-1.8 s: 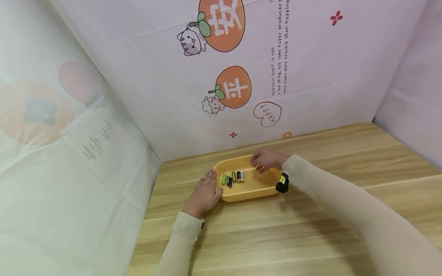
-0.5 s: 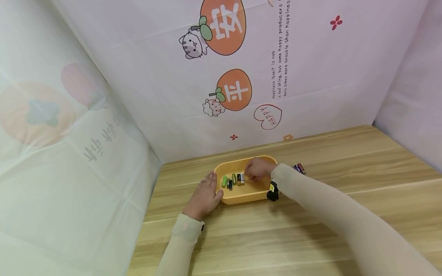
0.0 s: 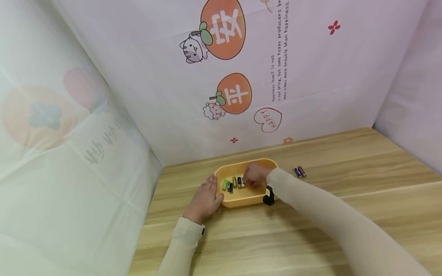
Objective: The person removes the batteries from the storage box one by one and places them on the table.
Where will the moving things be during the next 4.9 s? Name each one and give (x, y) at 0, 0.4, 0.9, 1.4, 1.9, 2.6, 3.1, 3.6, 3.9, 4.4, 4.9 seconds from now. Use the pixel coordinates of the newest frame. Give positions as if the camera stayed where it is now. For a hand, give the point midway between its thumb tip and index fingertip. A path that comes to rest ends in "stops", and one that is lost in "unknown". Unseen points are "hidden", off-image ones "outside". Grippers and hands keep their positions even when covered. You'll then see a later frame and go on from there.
white battery: (243, 182) (243, 183) (245, 183) (247, 183) (247, 181) (248, 176) (253, 175) (255, 171) (257, 169) (261, 170) (264, 169)
right hand: (249, 181) (249, 181) (250, 184) (251, 183) (250, 180) (250, 175) (256, 173) (257, 170) (259, 168) (263, 168) (266, 168)

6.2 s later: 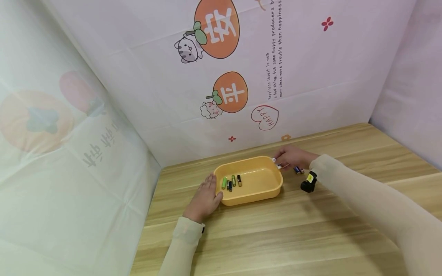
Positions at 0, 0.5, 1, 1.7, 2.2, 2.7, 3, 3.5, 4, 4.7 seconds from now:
white battery: (277, 163) (284, 164) (291, 165) (301, 164) stops
right hand: (278, 161) (286, 163) (293, 162) (303, 162) (306, 162) stops

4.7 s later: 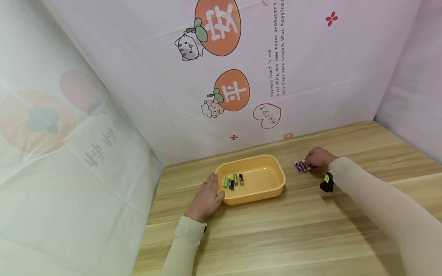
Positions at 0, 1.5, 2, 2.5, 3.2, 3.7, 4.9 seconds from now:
right hand: (309, 163) (307, 157) (299, 155) (291, 154) (282, 155) (273, 157) (261, 162)

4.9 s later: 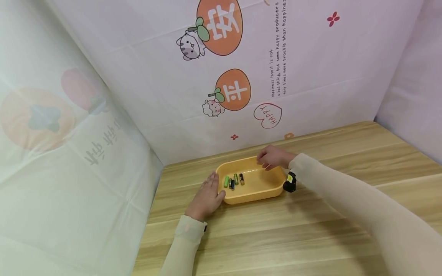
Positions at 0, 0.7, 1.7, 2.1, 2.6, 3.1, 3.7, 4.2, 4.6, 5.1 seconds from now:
right hand: (262, 162) (257, 168) (255, 176) (252, 178) (248, 178) (245, 179) (246, 180) (249, 179) (248, 179) (245, 178)

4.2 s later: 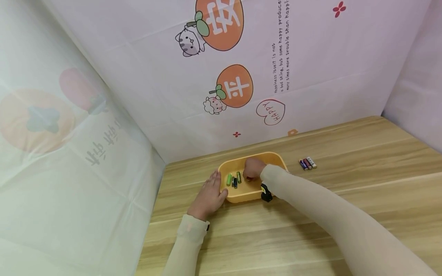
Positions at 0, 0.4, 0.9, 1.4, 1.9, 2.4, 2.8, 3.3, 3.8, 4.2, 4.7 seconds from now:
black and gold battery: (247, 177) (247, 177) (246, 177) (248, 176) (249, 175) (252, 175) (254, 172) (259, 166) (266, 161) (271, 160) (278, 157)
right hand: (252, 177) (251, 177) (247, 176) (250, 175) (252, 173) (254, 173) (257, 170) (262, 164) (268, 160) (273, 158) (280, 155)

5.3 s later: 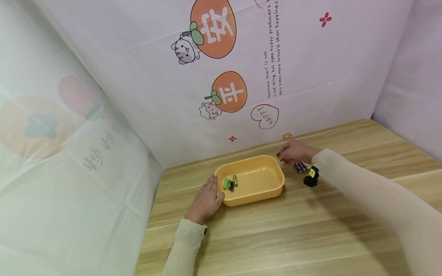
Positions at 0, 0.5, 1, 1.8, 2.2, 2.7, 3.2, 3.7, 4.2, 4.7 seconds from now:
black and gold battery: (281, 158) (287, 157) (294, 159) (303, 160) (307, 160) (308, 159) (309, 161) stops
right hand: (283, 156) (288, 155) (296, 156) (307, 157) (310, 158) (311, 156) (312, 159) stops

